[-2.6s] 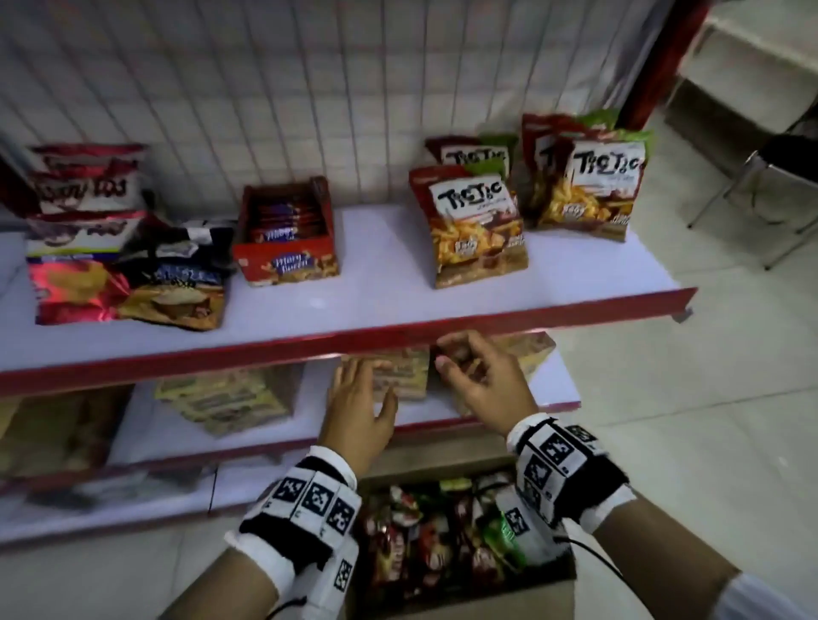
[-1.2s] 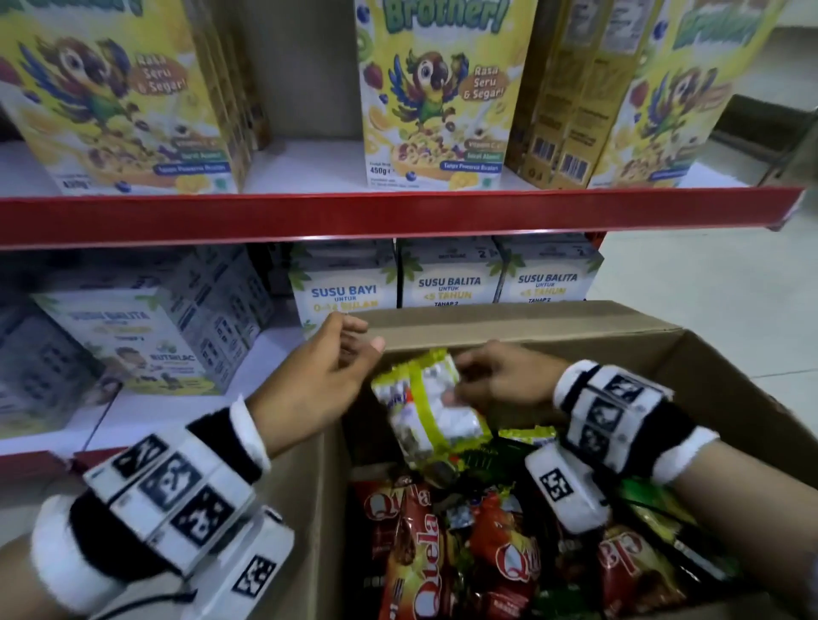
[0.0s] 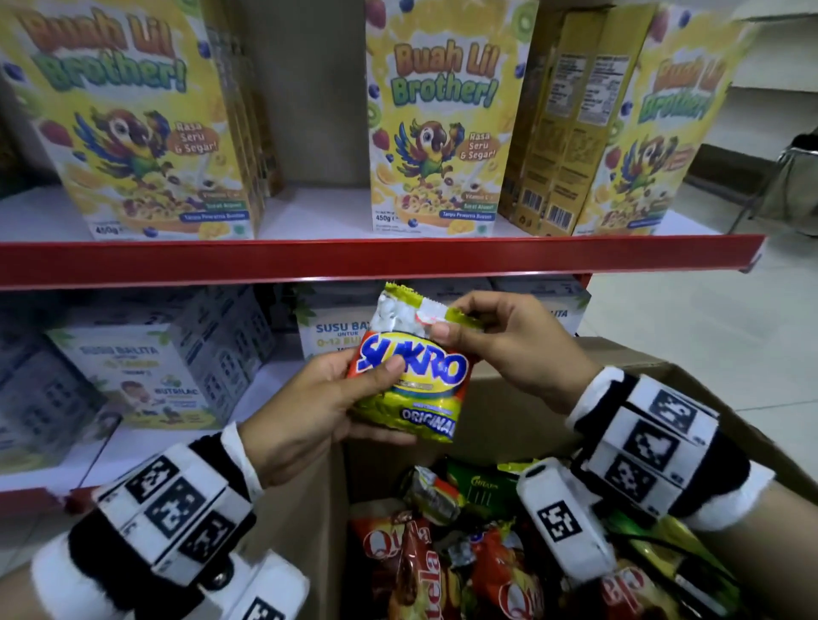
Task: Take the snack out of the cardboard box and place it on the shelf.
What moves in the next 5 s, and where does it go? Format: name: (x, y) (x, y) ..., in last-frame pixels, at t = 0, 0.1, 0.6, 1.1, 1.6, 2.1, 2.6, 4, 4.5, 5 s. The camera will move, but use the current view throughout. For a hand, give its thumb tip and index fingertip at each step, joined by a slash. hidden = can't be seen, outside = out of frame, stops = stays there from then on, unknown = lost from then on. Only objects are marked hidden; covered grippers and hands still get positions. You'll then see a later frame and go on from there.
yellow Sukro peanut packet: (412, 366) (389, 357) (365, 365) (325, 335) (342, 371) (282, 356) (264, 346) (300, 351) (314, 352) (337, 292)
red Qtela barbecue chips bag: (419, 575) (419, 575) (421, 598) (471, 388) (418, 392) (360, 376) (348, 384) (366, 391) (366, 400) (414, 324)
yellow Sukro peanut packet: hidden hidden hidden hidden hidden hidden (478, 431) (472, 369) (460, 389) (501, 304)
left hand: (403, 365)/(419, 366) (377, 359)/(389, 357) (359, 372)/(368, 365) (328, 346)/(331, 321) (428, 397)/(405, 332) (349, 366)/(347, 324) (356, 367)/(332, 318) (381, 381)/(372, 323) (379, 394)/(381, 321) (421, 338)/(385, 274)
right hand: (431, 322)/(438, 329) (450, 326)/(449, 370) (434, 569)/(408, 528) (488, 331)/(466, 314) (450, 317)/(425, 310) (481, 542)/(467, 510) (478, 407)/(485, 414) (487, 318)/(456, 308) (458, 359)/(446, 350) (506, 270)/(491, 257)

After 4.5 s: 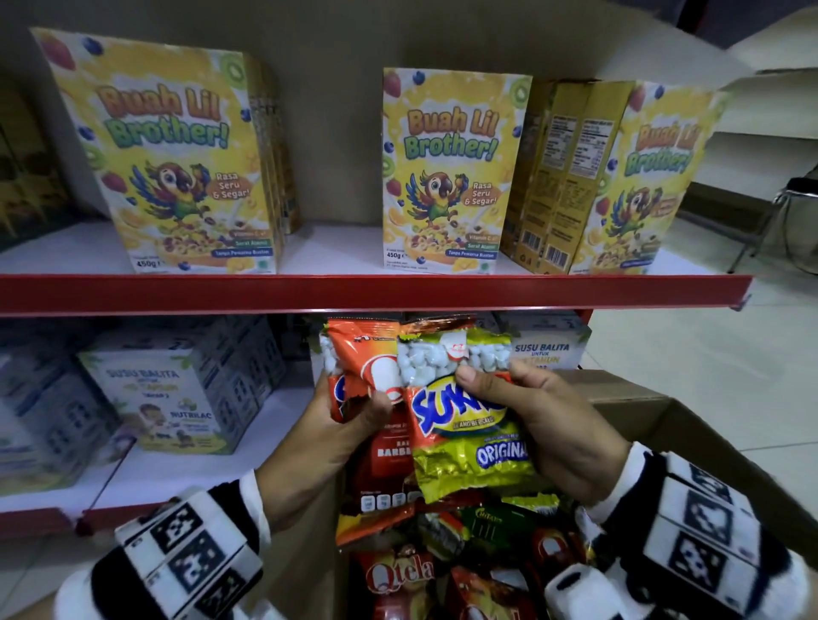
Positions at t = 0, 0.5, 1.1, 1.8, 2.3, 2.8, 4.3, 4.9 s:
yellow Sukro peanut packet: (331, 377) (351, 325) (424, 136) hidden hidden hidden hidden hidden
red Qtela barbecue chips bag: (377, 422) (419, 358) (490, 175) hidden hidden hidden outside outside
yellow Sukro peanut packet: (463, 415) (501, 337) (588, 121) hidden hidden outside hidden hidden
left hand: (390, 415)/(391, 351) (428, 367)/(395, 308) (523, 115)/(459, 119) unknown
right hand: (460, 386)/(450, 378) (503, 307)/(491, 295) (602, 67)/(585, 85) unknown

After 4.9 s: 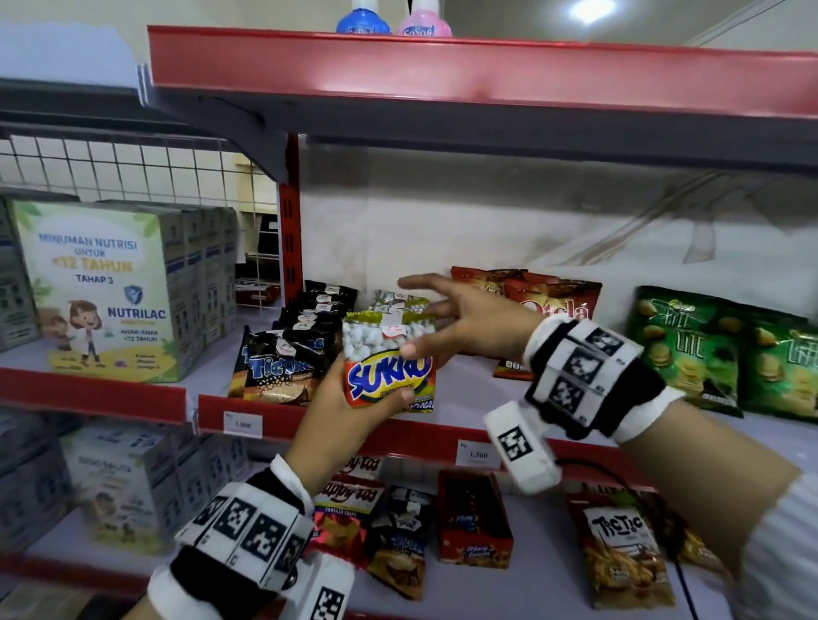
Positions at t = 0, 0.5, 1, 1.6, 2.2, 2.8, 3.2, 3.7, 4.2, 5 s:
left hand: (407, 394)/(381, 348) (330, 432)/(316, 399) (413, 494)/(419, 484) outside outside outside unknown
right hand: (401, 350)/(398, 286) (390, 361)/(411, 333) (472, 389)/(481, 397) outside outside outside outside outside outside outside

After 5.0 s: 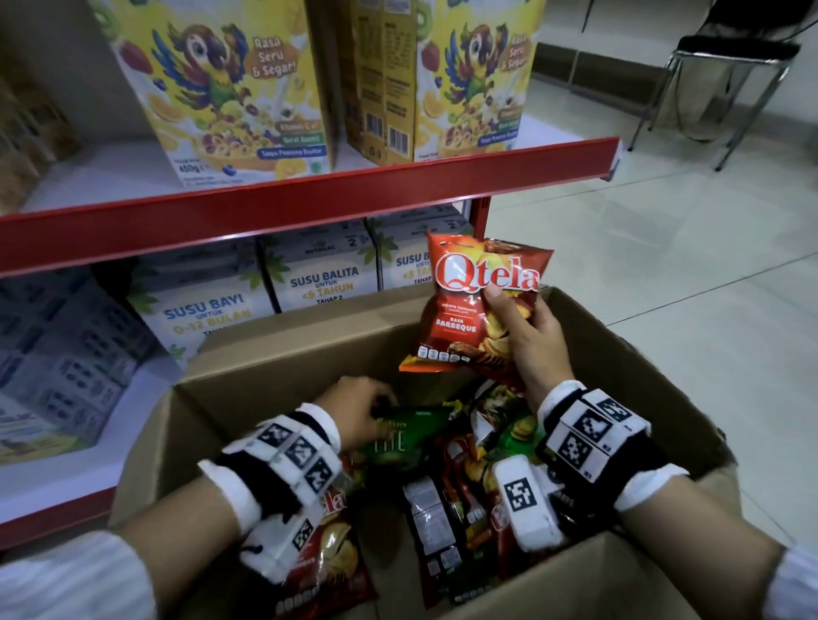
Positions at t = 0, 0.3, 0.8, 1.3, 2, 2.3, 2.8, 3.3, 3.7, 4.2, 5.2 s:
red Qtela barbecue chips bag: (479, 307) (481, 314) (480, 329) (514, 273) (577, 253) (576, 255) (574, 258) (585, 207) hidden hidden hidden
green Chitato Lite chips bag: (406, 437) (349, 364) (378, 336) (438, 336) (484, 281) (484, 283) (483, 287) (482, 243) (481, 180) (424, 174) hidden
yellow Sukro peanut packet: (349, 460) (349, 460) (349, 460) (349, 460) (349, 460) (365, 444) (403, 406) (328, 359) (254, 284) (203, 139) hidden
left hand: (392, 428)/(400, 403) (334, 352)/(321, 316) (357, 268)/(343, 283) (325, 258)/(378, 291) (353, 444)/(331, 429) unknown
right hand: (490, 290)/(495, 280) (491, 293)/(496, 286) (460, 320)/(456, 302) (445, 354)/(478, 277) (475, 300)/(527, 253) unknown

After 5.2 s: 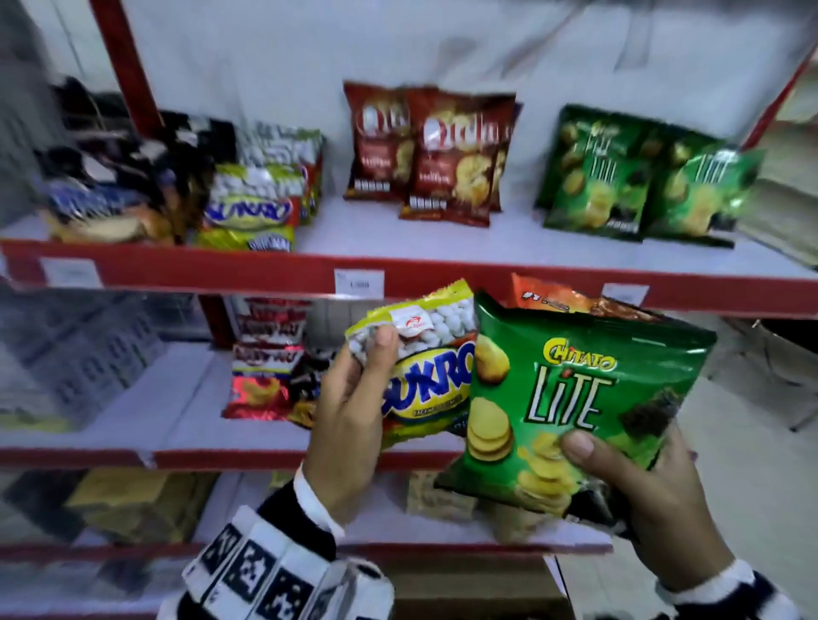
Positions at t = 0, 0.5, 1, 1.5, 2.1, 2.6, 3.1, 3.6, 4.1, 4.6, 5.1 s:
red Qtela barbecue chips bag: (569, 300) (565, 136) (495, 100) (415, 313) (523, 174) (409, 125) (410, 151) (400, 159) (400, 159) (400, 159) hidden
green Chitato Lite chips bag: (573, 409) (573, 287) (505, 257) (535, 285) (647, 201) (765, 206) outside (707, 162) (644, 196) (644, 196) hidden
yellow Sukro peanut packet: (419, 364) (296, 171) (248, 197) (241, 186) (241, 186) (241, 186) (241, 186) (241, 186) (241, 186) (241, 186) hidden
left hand: (398, 338)/(426, 341) (275, 104)/(292, 139) (218, 162)/(200, 124) (276, 159)/(270, 123) (537, 166)/(537, 165) (392, 95)/(364, 89) (418, 154)/(352, 124) (501, 198)/(478, 201) (503, 227)/(480, 247) (506, 246)/(496, 242) (477, 494)/(467, 458)
right hand: (579, 474)/(581, 387) (577, 335)/(589, 252) (513, 327)/(545, 237) (535, 332)/(532, 275) (668, 221)/(586, 223) (769, 224)/(713, 225) outside (711, 158)/(734, 155) (679, 190)/(721, 175) (649, 274)/(667, 276) (532, 459)/(539, 455)

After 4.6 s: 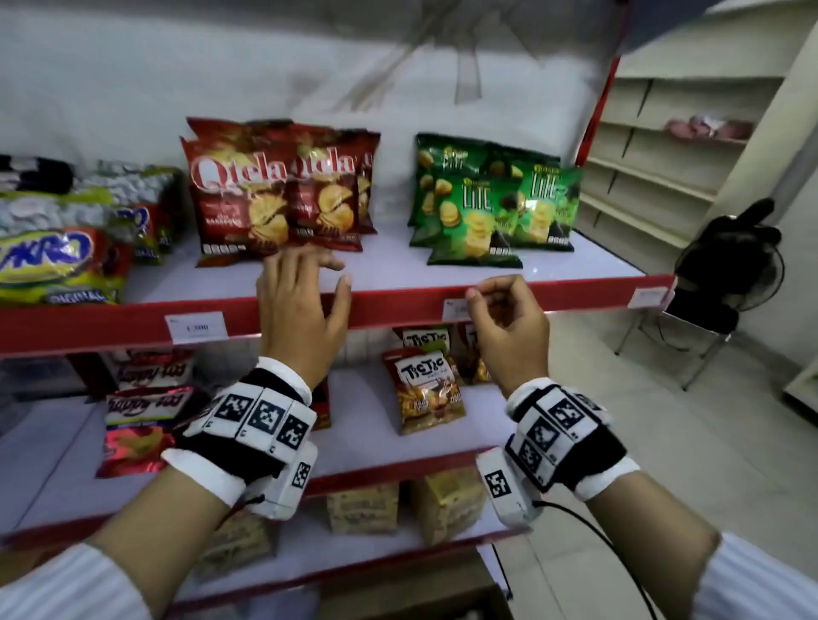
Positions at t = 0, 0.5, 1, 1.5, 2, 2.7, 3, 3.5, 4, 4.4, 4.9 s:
left hand: (344, 278)/(337, 274) (375, 514)/(364, 479) (358, 619)/(361, 615) outside outside outside outside outside/(367, 605) outside/(372, 618) outside/(367, 613) outside/(362, 617)
right hand: (473, 292)/(482, 294) (419, 470)/(422, 465) outside/(394, 615) outside outside (424, 612)/(421, 617) outside outside/(434, 619) outside/(381, 595) outside/(401, 599) outside

